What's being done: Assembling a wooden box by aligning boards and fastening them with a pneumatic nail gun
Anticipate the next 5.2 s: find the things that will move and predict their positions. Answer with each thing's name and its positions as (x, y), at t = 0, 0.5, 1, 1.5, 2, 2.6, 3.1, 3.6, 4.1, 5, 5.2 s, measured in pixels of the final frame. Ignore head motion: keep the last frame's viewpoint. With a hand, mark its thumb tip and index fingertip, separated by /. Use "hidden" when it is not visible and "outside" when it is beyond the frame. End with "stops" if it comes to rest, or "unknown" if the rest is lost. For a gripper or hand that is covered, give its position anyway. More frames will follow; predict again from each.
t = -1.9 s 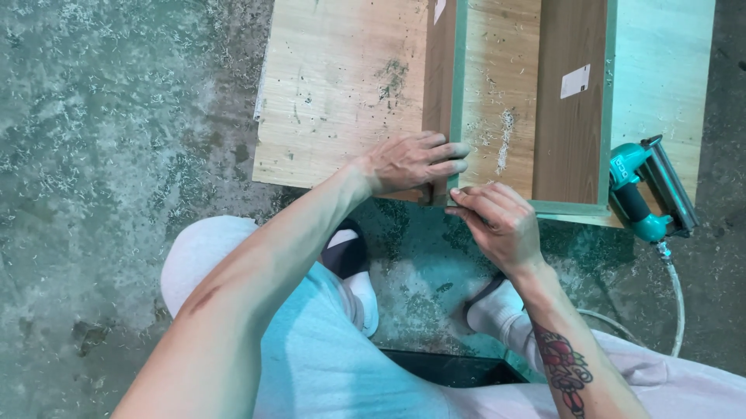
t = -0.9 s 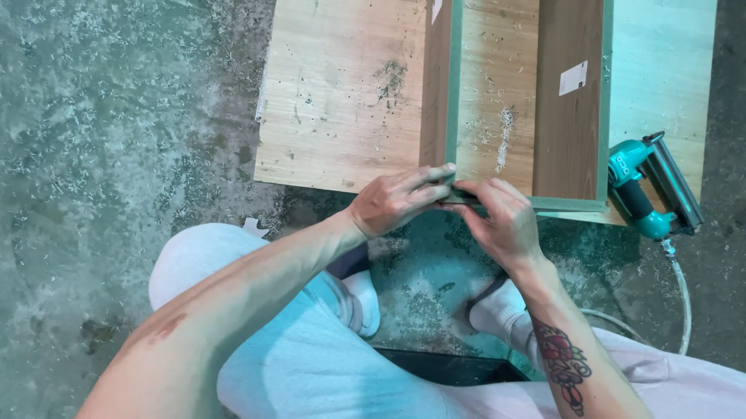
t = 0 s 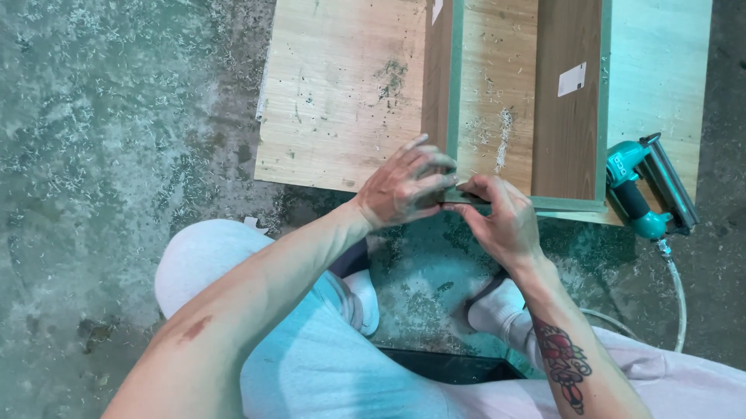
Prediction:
teal pneumatic nail gun: (648, 187) (648, 187) (648, 187) (646, 176) (647, 186) (541, 289) (491, 269) stops
left hand: (448, 200)/(458, 176) (449, 203)/(468, 159) (447, 204)/(469, 162) (441, 206)/(463, 160) (433, 206)/(459, 164) stops
right hand: (451, 202)/(468, 186) (451, 204)/(472, 191) (458, 206)/(472, 185) (619, 211)/(655, 169) (641, 205)/(655, 186) (537, 300)/(529, 267) (485, 294)/(474, 252) (487, 285)/(475, 253) (490, 283)/(477, 256) stops

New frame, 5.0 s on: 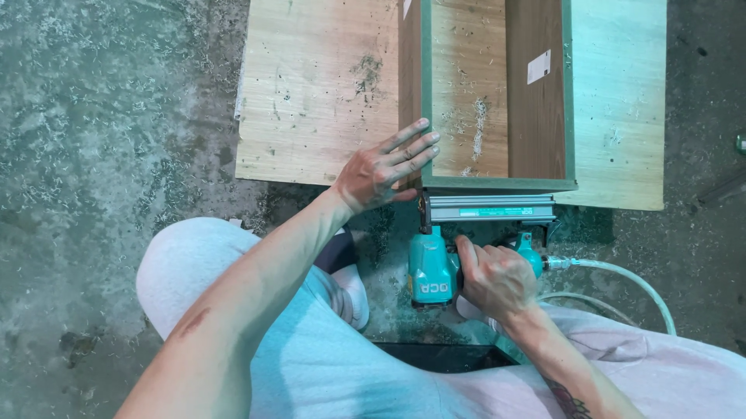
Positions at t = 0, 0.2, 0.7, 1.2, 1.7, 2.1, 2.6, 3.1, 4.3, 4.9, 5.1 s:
wooden box frame: (490, 81) (489, 81) (490, 83) (493, 77) (485, 44) (496, 52) (494, 70) (500, 77) (494, 89) stops
teal pneumatic nail gun: (474, 248) (474, 248) (475, 249) (558, 268) (660, 173) (668, 189) (550, 256) (461, 243) (450, 231) stops
left hand: (418, 189)/(440, 150) (418, 189)/(440, 150) (418, 188)/(441, 150) (427, 187)/(442, 134) (409, 189)/(389, 145) (402, 182)/(403, 163) (405, 187)/(405, 171) (399, 188)/(390, 163) (403, 197)/(404, 174) (393, 198)/(404, 174) (387, 197)/(402, 176)
right hand: (472, 258)/(460, 236) (473, 258)/(461, 238) (474, 260)/(456, 230) (564, 297)/(540, 250) (645, 186)/(655, 164) (645, 198)/(654, 187) (550, 280)/(539, 241) (465, 255)/(445, 227) (451, 245)/(435, 218) stops

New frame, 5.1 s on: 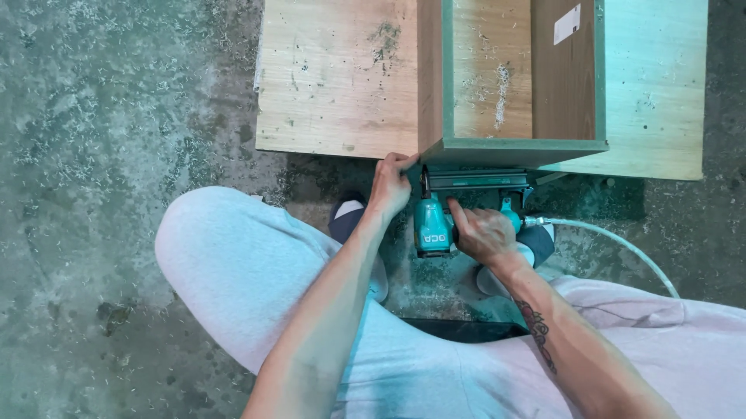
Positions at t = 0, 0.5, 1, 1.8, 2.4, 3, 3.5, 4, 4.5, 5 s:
right hand: (468, 222)/(450, 200) (467, 222)/(451, 202) (468, 224)/(453, 202) (465, 223)/(455, 202) (465, 235)/(453, 205) (475, 226)/(463, 192) stops

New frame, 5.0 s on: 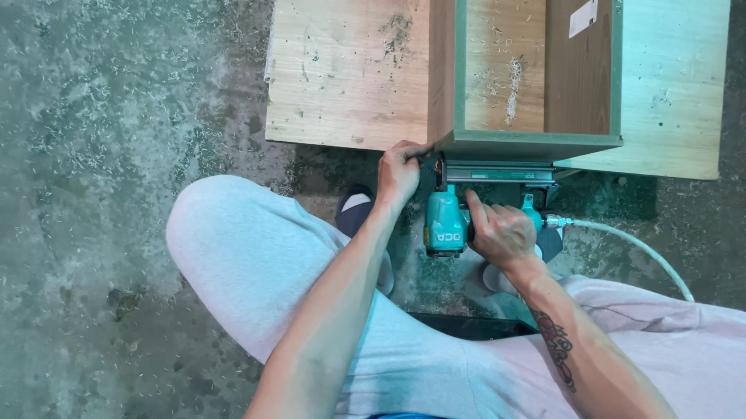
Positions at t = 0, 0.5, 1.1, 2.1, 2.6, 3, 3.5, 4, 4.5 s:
wooden box frame: (528, 63) (529, 63) (528, 64) (533, 53) (534, 47) (533, 31) (541, 25) outside outside
teal pneumatic nail gun: (480, 207) (479, 206) (478, 208) (491, 224) (655, 198) (720, 132) (687, 128) outside outside
left hand: (411, 160)/(431, 146) (412, 160)/(431, 146) (409, 158)/(430, 145) (430, 163)/(432, 140) (430, 152)/(430, 141) (435, 148)/(428, 125) (438, 152)/(435, 129) (468, 82)/(420, 65) (441, 39)/(428, 23)
right hand: (475, 221)/(472, 191) (479, 222)/(470, 192) (475, 221)/(471, 195) (490, 252)/(477, 213) (644, 222)/(664, 224) (692, 163)/(724, 128) (662, 145)/(704, 127) (570, 76)/(595, 58) (569, 78)/(582, 74)

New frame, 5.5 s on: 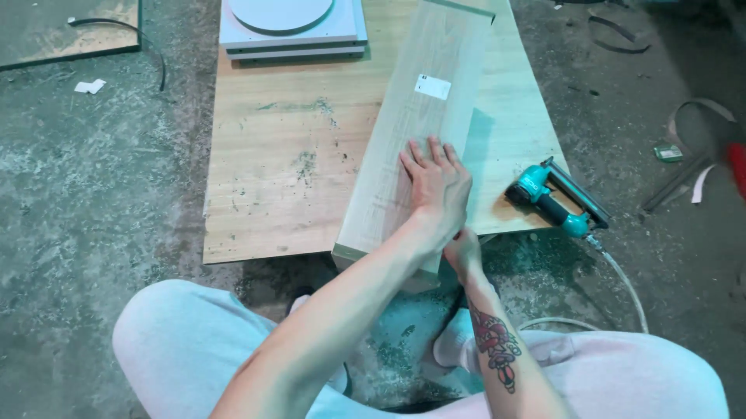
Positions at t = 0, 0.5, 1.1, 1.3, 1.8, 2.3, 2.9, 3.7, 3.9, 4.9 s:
wooden box frame: (417, 134) (425, 141) (425, 145) (423, 143) (408, 140) (385, 173) (370, 174) (366, 172) stops
left hand: (444, 168)/(444, 141) (403, 180)/(371, 162) (390, 205)/(377, 204) (378, 243)/(369, 221) (352, 239)/(345, 216) (322, 237)/(331, 264) (386, 259)/(376, 233) (452, 267)/(453, 261) (452, 267)/(453, 259) (444, 269)/(456, 246)
right hand: (443, 233)/(443, 232) (451, 179)/(449, 175) (462, 181)/(454, 186) (482, 213)/(460, 219) (421, 267)/(423, 264) (449, 253)/(463, 251) (453, 257)/(451, 263) (431, 268)/(428, 266) (428, 264)/(425, 269) (434, 259)/(438, 260)

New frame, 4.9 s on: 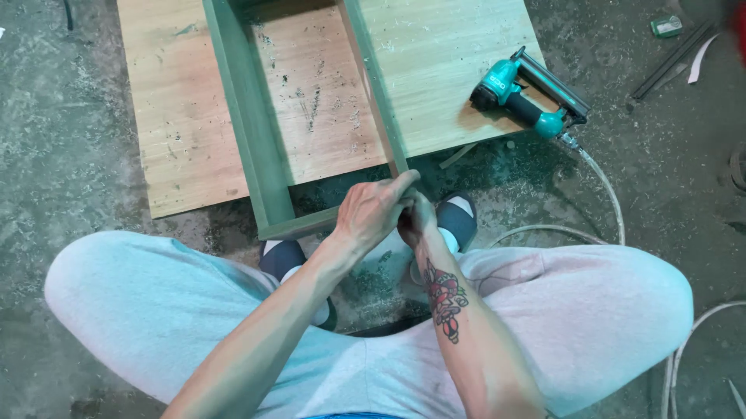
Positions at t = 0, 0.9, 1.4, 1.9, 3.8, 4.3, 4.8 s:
wooden box frame: (309, 99) (248, 105) (253, 119) (246, 116) (318, 137) (322, 148) (317, 147)
left hand: (404, 204)/(414, 178) (258, 207)/(237, 183) (250, 143)/(249, 146) (247, 145)/(247, 149) outside outside outside
right hand: (403, 194)/(407, 195) (385, 158)/(370, 153) (418, 165)/(366, 175) (411, 161)/(363, 176) (434, 250)/(433, 222) unknown

